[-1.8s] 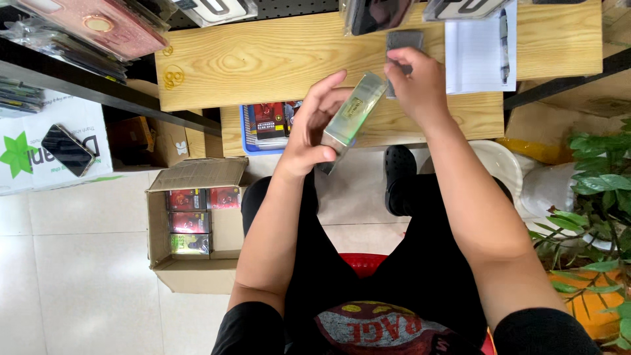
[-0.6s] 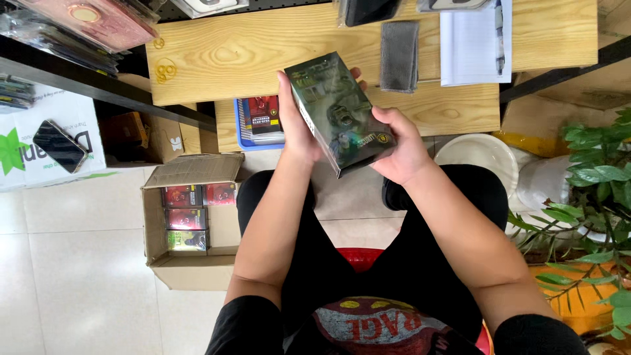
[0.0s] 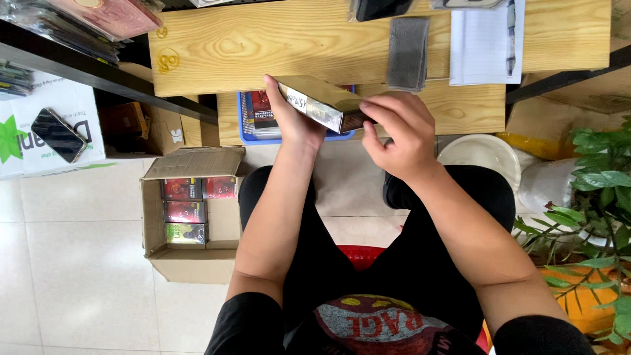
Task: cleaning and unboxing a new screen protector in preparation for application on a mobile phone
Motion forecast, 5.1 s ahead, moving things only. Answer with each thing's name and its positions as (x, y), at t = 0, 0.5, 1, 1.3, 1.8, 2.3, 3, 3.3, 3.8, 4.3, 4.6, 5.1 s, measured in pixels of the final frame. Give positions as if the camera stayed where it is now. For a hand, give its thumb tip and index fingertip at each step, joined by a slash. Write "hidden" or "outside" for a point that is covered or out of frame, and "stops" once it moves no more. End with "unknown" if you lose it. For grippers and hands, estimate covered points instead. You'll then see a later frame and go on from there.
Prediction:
dark green screen protector box: (320, 104) (314, 99) (327, 98) (341, 100) (328, 87) (317, 89) (316, 91) (311, 87) (326, 85) (336, 88) (321, 79) (298, 75)
stack of white sleeves: hidden hidden hidden hidden (355, 93) (352, 90) (359, 90) hidden hidden hidden hidden (363, 117)
left hand: (264, 65)/(304, 59) (268, 63)/(301, 76) (296, 66)/(310, 83) (305, 70)/(333, 82) (279, 71)/(316, 72) (263, 70)/(299, 79) (269, 70)/(303, 77) (271, 78)/(287, 66) (330, 101)/(258, 66) (358, 132)/(289, 63) (331, 110)/(244, 48) (297, 91)/(208, 38)
right hand: (364, 117)/(360, 104) (359, 124)/(348, 101) (396, 112)/(373, 80) (414, 93)/(395, 75) (367, 105)/(370, 97) (374, 94)/(373, 92) (338, 126)/(347, 90) (368, 104)/(379, 66) (417, 75)/(367, 65) (406, 72)/(361, 66) (407, 73)/(360, 68) (367, 93)/(355, 81)

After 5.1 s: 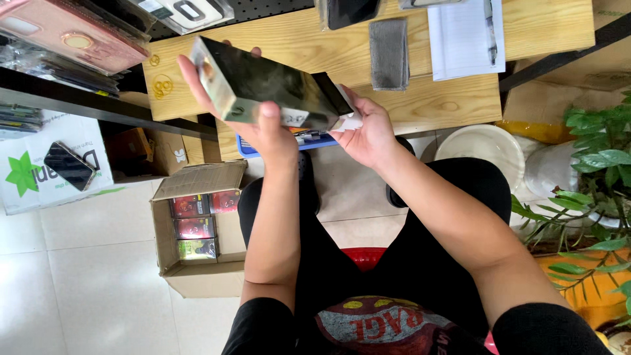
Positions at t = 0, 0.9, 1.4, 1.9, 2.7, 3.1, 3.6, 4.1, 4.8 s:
dark green screen protector box: (268, 89) (217, 71) (220, 85) (225, 73) (209, 70) (207, 76) stops
stack of white sleeves: (348, 120) (330, 96) (356, 68) (354, 74) (341, 79) (327, 78) (300, 79) (316, 62) (299, 78)
left hand: (267, 104)/(183, 64) (243, 76)/(243, 42) (232, 103)/(224, 99) (218, 91)/(203, 95) (194, 98)/(184, 114) (322, 91)/(314, 87) (304, 109)/(296, 97) (313, 78)/(297, 55) (291, 103)/(283, 110)
right hand: (349, 97)/(337, 86) (356, 87)/(344, 93) (387, 64)/(388, 73) (387, 68)/(388, 74) (373, 73)/(373, 81) (349, 87)/(351, 85) (321, 113)/(326, 100) (326, 78)/(331, 64) (302, 103)/(306, 100)

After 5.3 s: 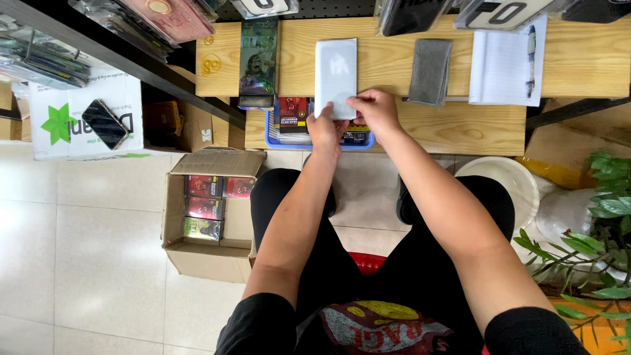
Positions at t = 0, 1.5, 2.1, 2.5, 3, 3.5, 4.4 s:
stack of white sleeves: (336, 79) (300, 59) stops
single white sleeve: hidden (354, 81) (350, 97) (359, 104) (370, 112) (382, 138) (408, 174)
black glass screen protector: hidden hidden hidden hidden (370, 57) (395, 86) (436, 125)
left hand: (329, 102)/(322, 111) (302, 96)/(300, 104) (325, 80)/(380, 77) (332, 73)/(390, 75) (342, 86)/(401, 97) (358, 101)/(409, 116) (390, 132)/(448, 163)
right hand: (347, 98)/(353, 98) (375, 102)/(374, 106) (369, 131)/(372, 129) (365, 146)/(364, 153) (372, 150)/(370, 144) (422, 111)/(418, 94) (477, 149)/(429, 87)

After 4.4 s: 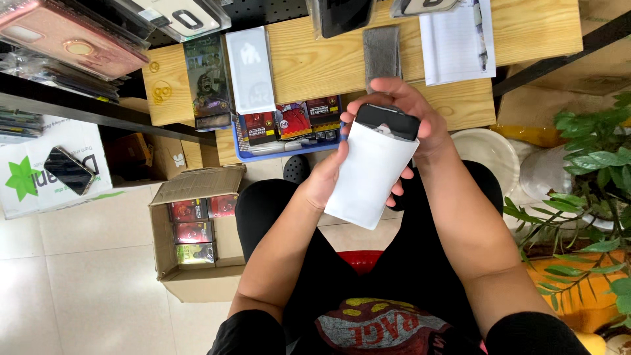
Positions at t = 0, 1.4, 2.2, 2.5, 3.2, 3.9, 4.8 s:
single white sleeve: (368, 176) (341, 140) (347, 152) (305, 82) (295, 52) (261, 72) (261, 72)
black glass screen protector: (386, 121) (406, 100) (409, 87) (404, 91) (394, 95) (349, 139) (337, 136)
left hand: (343, 136)/(407, 155) (331, 117)/(344, 104) (327, 116)/(331, 107) (280, 31)/(272, 35) (326, 74)/(309, 59) (314, 106)/(365, 106) (302, 109)/(344, 84)
right hand: (429, 139)/(372, 83) (453, 42)/(412, 33) (456, 31)/(419, 27) (454, 35)/(413, 32) (439, 38)/(401, 33) (386, 65)/(367, 54) (365, 125)/(358, 79)

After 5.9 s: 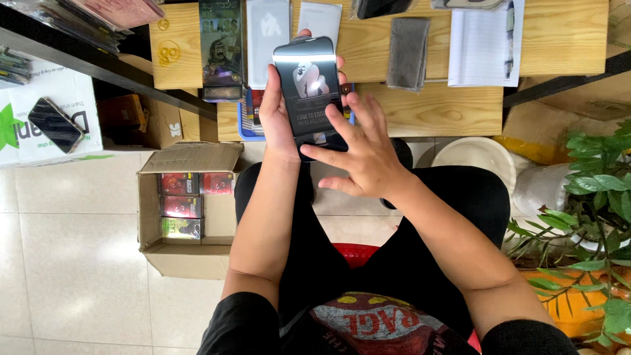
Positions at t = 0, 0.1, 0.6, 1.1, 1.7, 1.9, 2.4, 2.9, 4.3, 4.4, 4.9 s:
black glass screen protector: (311, 98) (308, 95) (341, 115) (360, 131) (323, 102) (336, 111) (359, 130) (362, 132) (353, 124) (353, 127) (336, 117)
left hand: (272, 65)/(309, 36) (266, 66)/(300, 35) (306, 74)/(349, 53) (343, 94)/(382, 83) (289, 69)/(320, 37) (300, 71)/(339, 44) (339, 87)/(376, 99) (346, 91)/(380, 80) (320, 82)/(373, 84) (322, 80)/(370, 81) (313, 71)/(338, 77)
right hand: (320, 183)/(302, 147) (312, 186)/(299, 153) (345, 168)/(325, 127) (385, 124)/(368, 80) (320, 198)/(299, 164) (327, 184)/(304, 150) (361, 146)/(341, 98) (373, 127)/(367, 69) (383, 121)/(382, 62) (384, 127)/(382, 64) (371, 153)/(358, 90)

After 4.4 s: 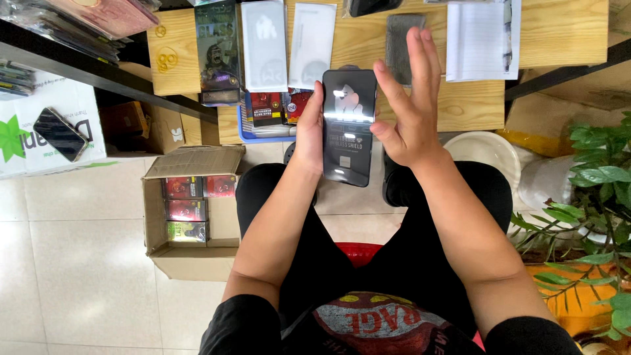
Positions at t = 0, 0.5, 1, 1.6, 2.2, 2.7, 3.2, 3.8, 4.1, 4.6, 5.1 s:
black glass screen protector: (349, 127) (332, 118) (308, 99) (305, 101) (298, 98) (308, 101) (318, 103) (309, 101) (310, 103) (326, 114) (348, 130)
left hand: (316, 81)/(365, 81) (307, 73)/(333, 78) (275, 67)/(303, 61) (263, 73)/(288, 43) (251, 76)/(270, 42) (257, 83)/(282, 57) (266, 82)/(293, 60) (260, 82)/(286, 55) (263, 78)/(291, 51) (277, 75)/(315, 42) (327, 87)/(367, 66)
right hand: (378, 127)/(374, 64) (366, 153)/(352, 90) (355, 173)/(331, 118) (369, 181)/(339, 126) (370, 180)/(343, 126) (358, 184)/(339, 129) (337, 192)/(314, 150) (368, 162)/(346, 124) (366, 159)/(348, 118) (378, 138)/(351, 104) (396, 113)/(381, 68)

